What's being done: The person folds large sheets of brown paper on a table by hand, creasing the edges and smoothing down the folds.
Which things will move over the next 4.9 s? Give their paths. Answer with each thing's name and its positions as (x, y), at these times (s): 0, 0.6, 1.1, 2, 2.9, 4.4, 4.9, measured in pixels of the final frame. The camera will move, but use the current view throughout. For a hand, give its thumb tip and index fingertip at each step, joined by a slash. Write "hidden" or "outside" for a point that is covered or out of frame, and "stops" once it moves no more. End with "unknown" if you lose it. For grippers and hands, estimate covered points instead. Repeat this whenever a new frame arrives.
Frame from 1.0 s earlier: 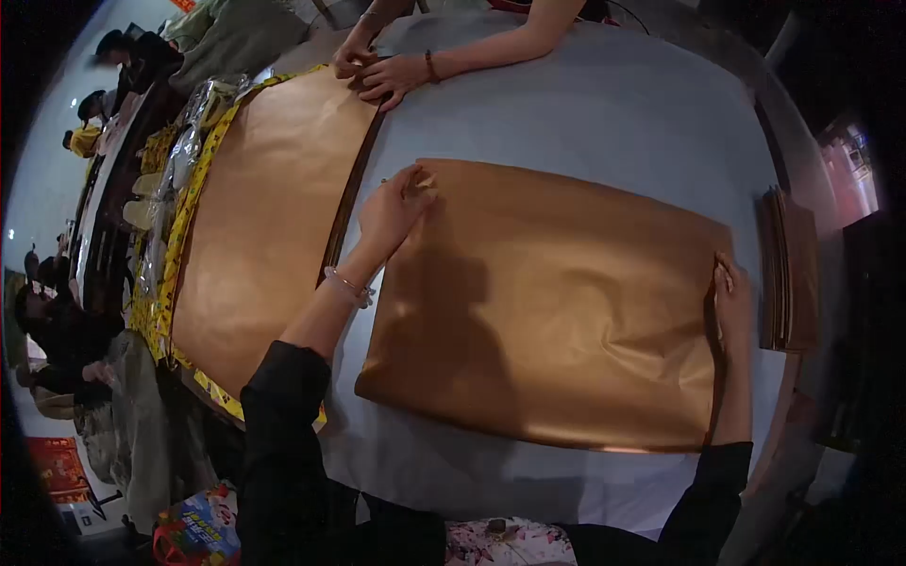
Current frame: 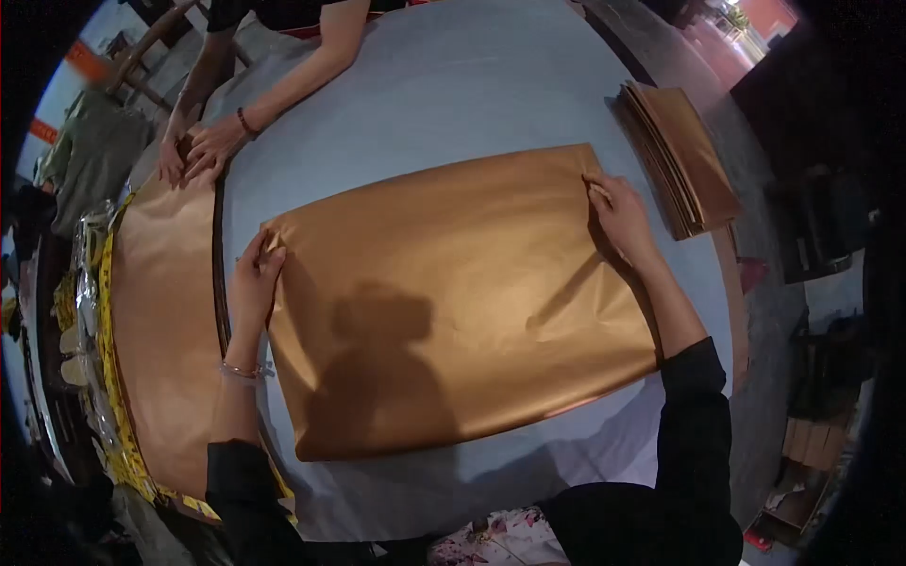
large folded golden-brown paper sheet: (456, 297) (458, 295) (446, 300) (450, 304) (462, 300) (482, 357) (505, 440)
left hand: (281, 250)/(265, 230) (280, 250)/(263, 231) (281, 251)/(264, 231) (348, 257)/(301, 234) (347, 258)/(311, 220) (368, 303)/(326, 263) (408, 391)/(359, 363)
right hand: (595, 190)/(589, 174) (595, 193)/(590, 175) (595, 193)/(592, 176) (585, 189)/(578, 162) (584, 175)/(589, 152) (517, 462)/(504, 449) (544, 515)/(532, 503)

